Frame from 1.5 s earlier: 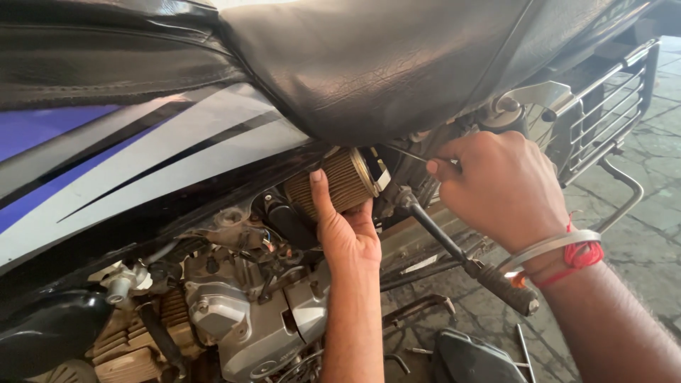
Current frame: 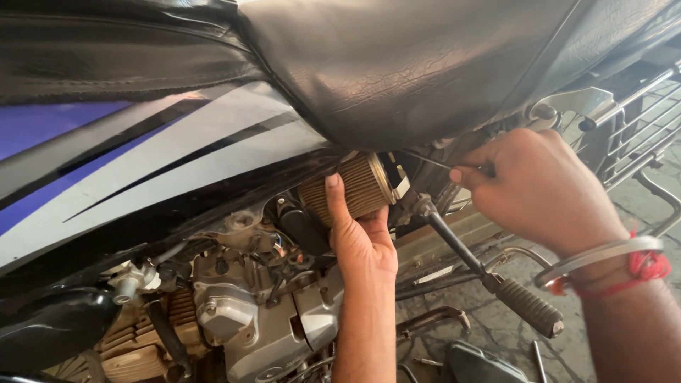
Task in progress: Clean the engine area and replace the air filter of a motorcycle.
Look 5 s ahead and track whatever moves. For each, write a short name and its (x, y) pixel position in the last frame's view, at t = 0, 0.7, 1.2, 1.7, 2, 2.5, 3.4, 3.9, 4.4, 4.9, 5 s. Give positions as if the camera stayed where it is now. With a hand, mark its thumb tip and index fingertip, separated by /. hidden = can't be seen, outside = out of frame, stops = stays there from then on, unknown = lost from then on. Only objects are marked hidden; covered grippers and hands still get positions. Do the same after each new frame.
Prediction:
green-handled screwdriver: (460, 169) (450, 161) (450, 160) (446, 161) (440, 161) (431, 158) (458, 211) (453, 210) (455, 210) (440, 215) (433, 218)
cylindrical pleated air filter: (350, 189) (345, 188) (339, 190) (336, 193) (328, 196) (324, 197) (326, 187) (324, 187) (316, 190) (323, 188) (321, 185)
left hand: (332, 181)/(340, 173) (329, 180)/(337, 173) (324, 185)/(329, 176) (324, 185)/(332, 182) (353, 178)/(341, 175) (349, 173)/(343, 174) (352, 163)/(348, 162) (355, 169)/(339, 160) (349, 171)/(334, 164) (355, 162)/(341, 160) (354, 164)/(339, 161)
right hand: (455, 174)/(467, 171) (451, 175)/(457, 169) (466, 180)/(462, 161) (455, 181)/(456, 159) (451, 181)/(448, 158) (442, 181)/(426, 158) (470, 240)/(478, 216) (455, 237)/(473, 216) (460, 241)/(475, 222) (442, 241)/(458, 229) (436, 250)/(451, 234)

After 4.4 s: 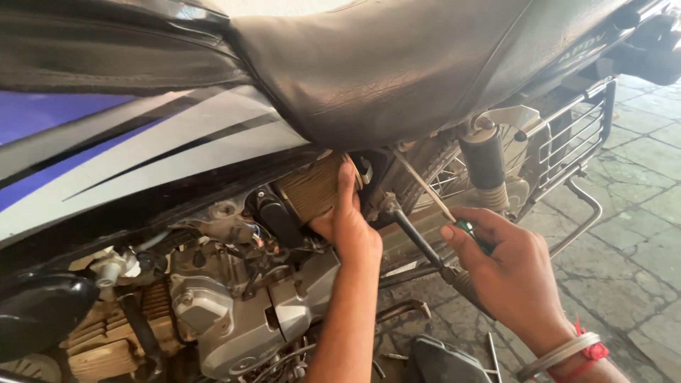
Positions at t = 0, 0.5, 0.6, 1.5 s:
green-handled screwdriver: (442, 204) (428, 210) (423, 213) outside
cylindrical pleated air filter: (316, 187) (322, 186) (320, 184) (328, 147)
left hand: (348, 169)/(332, 164) (352, 162)/(338, 162) (351, 164)/(335, 162) (348, 192)/(344, 192)
right hand: (447, 231)/(459, 215) (431, 232)/(444, 222) (426, 240)/(438, 227) outside

